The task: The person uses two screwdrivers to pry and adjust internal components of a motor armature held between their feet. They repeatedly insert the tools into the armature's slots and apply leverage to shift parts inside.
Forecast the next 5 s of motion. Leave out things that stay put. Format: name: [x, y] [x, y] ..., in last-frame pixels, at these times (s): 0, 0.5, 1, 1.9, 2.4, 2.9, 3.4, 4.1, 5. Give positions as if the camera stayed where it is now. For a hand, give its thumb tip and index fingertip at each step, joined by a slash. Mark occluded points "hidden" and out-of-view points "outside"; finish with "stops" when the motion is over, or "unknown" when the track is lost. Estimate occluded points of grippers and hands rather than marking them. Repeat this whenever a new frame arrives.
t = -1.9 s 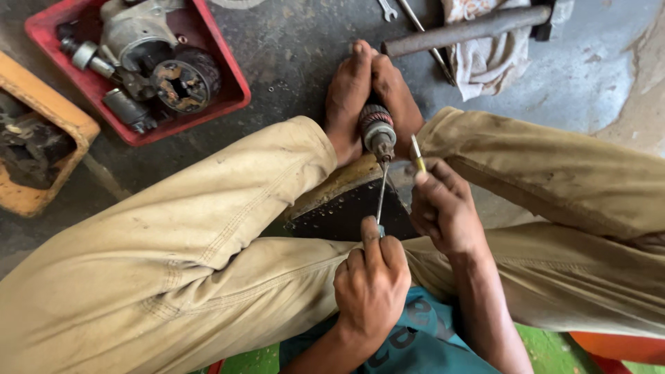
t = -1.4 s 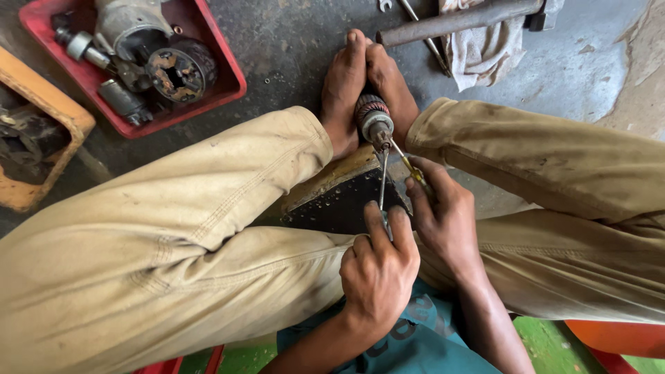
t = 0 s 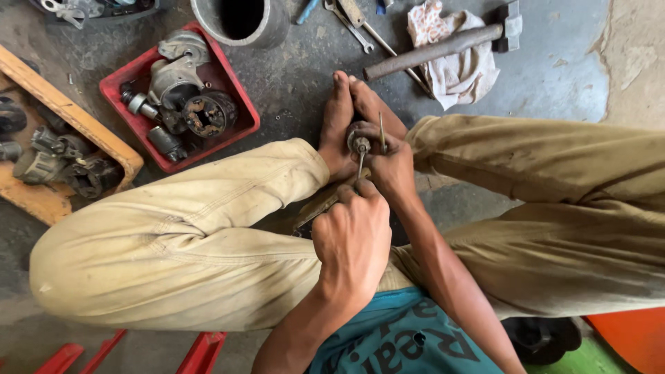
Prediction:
green-handled screwdriver: [359, 172] [348, 179] [333, 187] [360, 178] [362, 185] [364, 185] [367, 187] stops
small yellow-handled screwdriver: [382, 137] [373, 139] [378, 140] [382, 142] [389, 180] [393, 181] [394, 182] [391, 167] [392, 168]
left hand: [364, 201]/[359, 197] [354, 182]/[355, 175] [349, 178]/[354, 182] [394, 235]/[370, 243] [405, 251]/[376, 250] [409, 250]/[382, 246] [413, 254]/[383, 250] [419, 258]/[389, 254] [421, 252]/[388, 249]
right hand: [338, 137]/[336, 109] [341, 131]/[332, 114] [342, 144]/[339, 121] [347, 141]/[344, 123] [389, 200]/[388, 179] [397, 191]/[400, 181] [393, 189]/[397, 170] [396, 173]/[407, 182] [395, 179]/[398, 171]

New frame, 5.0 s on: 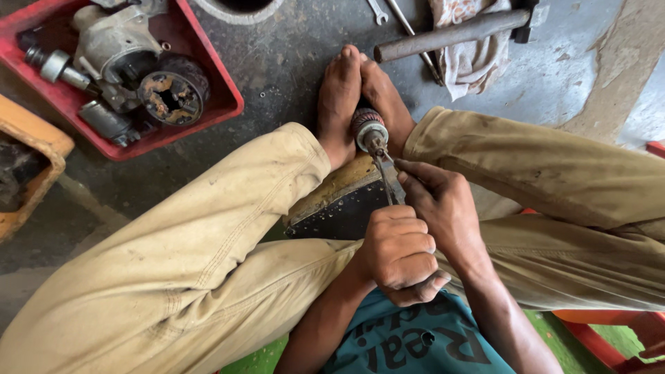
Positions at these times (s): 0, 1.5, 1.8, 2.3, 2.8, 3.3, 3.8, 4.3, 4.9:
left hand: [447, 273]/[410, 267] [437, 274]/[407, 267] [438, 274]/[405, 265] [436, 277]/[408, 268] [458, 270]/[427, 268] [438, 267]/[410, 264] [434, 256]/[408, 254] [458, 254]/[429, 258] [460, 268]/[426, 269]
right hand: [401, 177]/[400, 166] [398, 179]/[394, 162] [394, 179]/[391, 161] [415, 188]/[414, 169] [413, 176]/[411, 163] [400, 173]/[395, 156] [414, 176]/[412, 159] [410, 178]/[405, 158] [415, 193]/[408, 163]

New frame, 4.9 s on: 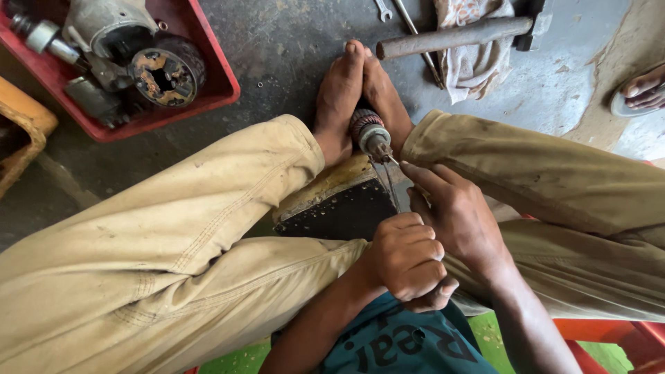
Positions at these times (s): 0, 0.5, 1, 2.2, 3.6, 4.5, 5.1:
green-handled screwdriver: [395, 201] [395, 204] [393, 201] [386, 195] [398, 193] [355, 187] [365, 191]
small yellow-handled screwdriver: [399, 165] [401, 168] [397, 162] [391, 158] [398, 155] [369, 162] [375, 159]
left hand: [453, 273]/[418, 272] [453, 280]/[421, 276] [453, 290]/[421, 276] [453, 281]/[414, 272] [472, 272]/[432, 267] [388, 264]/[363, 252] [385, 243]/[377, 243]
right hand: [410, 194]/[404, 163] [424, 218]/[409, 168] [425, 214]/[405, 160] [424, 187]/[396, 155] [430, 178]/[402, 151] [373, 205]/[375, 156] [370, 175]/[378, 142]

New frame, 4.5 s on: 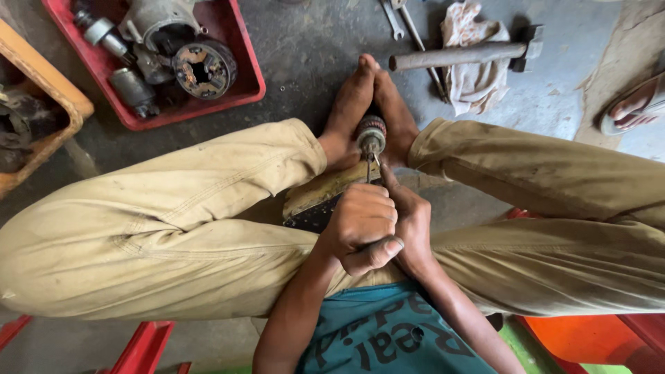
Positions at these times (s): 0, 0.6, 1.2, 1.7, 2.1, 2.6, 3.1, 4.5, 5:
green-handled screwdriver: [369, 176] [378, 177] [388, 170] [397, 187] [401, 189] [407, 193] [408, 192] [407, 191] [407, 198]
small yellow-handled screwdriver: [378, 163] [384, 161] [389, 166] [404, 180] [414, 184] [411, 172] [413, 168] [418, 172] [403, 173]
left hand: [398, 247]/[373, 239] [397, 224]/[387, 229] [416, 211]/[414, 223] [458, 243]/[432, 249] [466, 254]/[437, 254] [476, 267]/[445, 262] [472, 274]/[447, 264] [480, 276]/[440, 266] [482, 276]/[442, 268]
right hand: [381, 205]/[384, 159] [379, 176]/[387, 146] [388, 199]/[392, 162] [410, 204]/[404, 173] [418, 208]/[417, 180] [425, 214]/[421, 174] [433, 216]/[418, 171] [432, 191]/[428, 169] [418, 186]/[409, 173]

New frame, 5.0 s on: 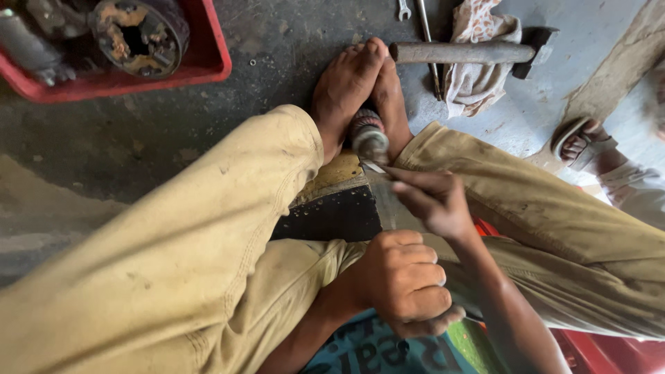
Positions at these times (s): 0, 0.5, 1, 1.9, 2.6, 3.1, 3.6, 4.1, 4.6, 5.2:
green-handled screwdriver: [391, 216] [395, 209] [389, 196] [400, 216] [403, 219] [393, 217] [392, 214] [395, 206] [400, 208] [399, 211]
small yellow-handled screwdriver: [382, 170] [421, 190] [415, 171] [413, 190] [404, 189] [401, 186] [395, 170] [393, 159] [399, 163] [402, 169]
left hand: [457, 312]/[419, 298] [457, 309]/[417, 295] [455, 265]/[430, 265] [474, 298]/[441, 299] [469, 307]/[443, 303] [472, 304]/[426, 299] [463, 303]/[421, 295] [467, 287]/[429, 281] [478, 292]/[444, 285] [475, 295]/[439, 288]
right hand: [397, 187]/[389, 171] [417, 201]/[424, 175] [410, 187]/[420, 169] [413, 212]/[417, 192] [408, 219]/[409, 186] [422, 227]/[413, 187] [430, 189]/[414, 170] [423, 183]/[418, 178] [442, 191]/[402, 162] [427, 209]/[410, 173]

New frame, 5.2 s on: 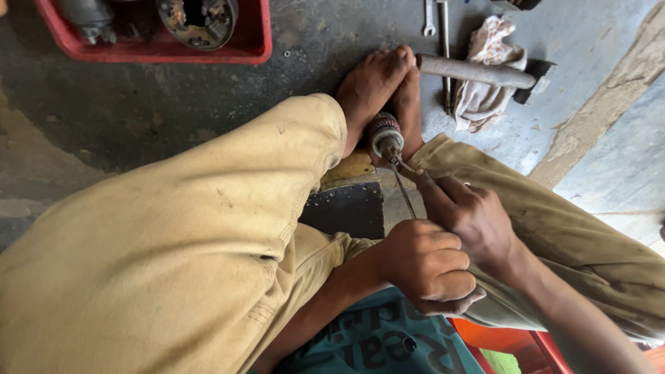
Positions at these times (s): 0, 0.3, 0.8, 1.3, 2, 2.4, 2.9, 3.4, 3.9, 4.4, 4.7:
green-handled screwdriver: [409, 208] [410, 207] [407, 202] [394, 208] [393, 209] [400, 216] [394, 217] [400, 218] [397, 218] [388, 199] [386, 181]
small yellow-handled screwdriver: [412, 171] [414, 173] [407, 170] [400, 173] [404, 173] [411, 166] [407, 163] [414, 179] [409, 174] [433, 134] [448, 109]
left hand: [477, 290]/[443, 282] [480, 292]/[442, 282] [476, 287]/[460, 277] [431, 252]/[426, 221] [400, 237]/[388, 214] [404, 240]/[402, 242] [387, 242]/[399, 250] [410, 245]/[405, 247] [409, 243]/[402, 253] [391, 224]/[392, 213] [364, 212]/[384, 190]
right hand: [432, 211]/[420, 175] [425, 205]/[419, 173] [420, 204]/[412, 173] [401, 203]/[407, 174] [392, 209]/[411, 177] [429, 214]/[422, 172] [437, 172]/[406, 162] [421, 203]/[420, 179] [414, 200]/[414, 178] [441, 187]/[430, 169] [412, 122]/[430, 84]

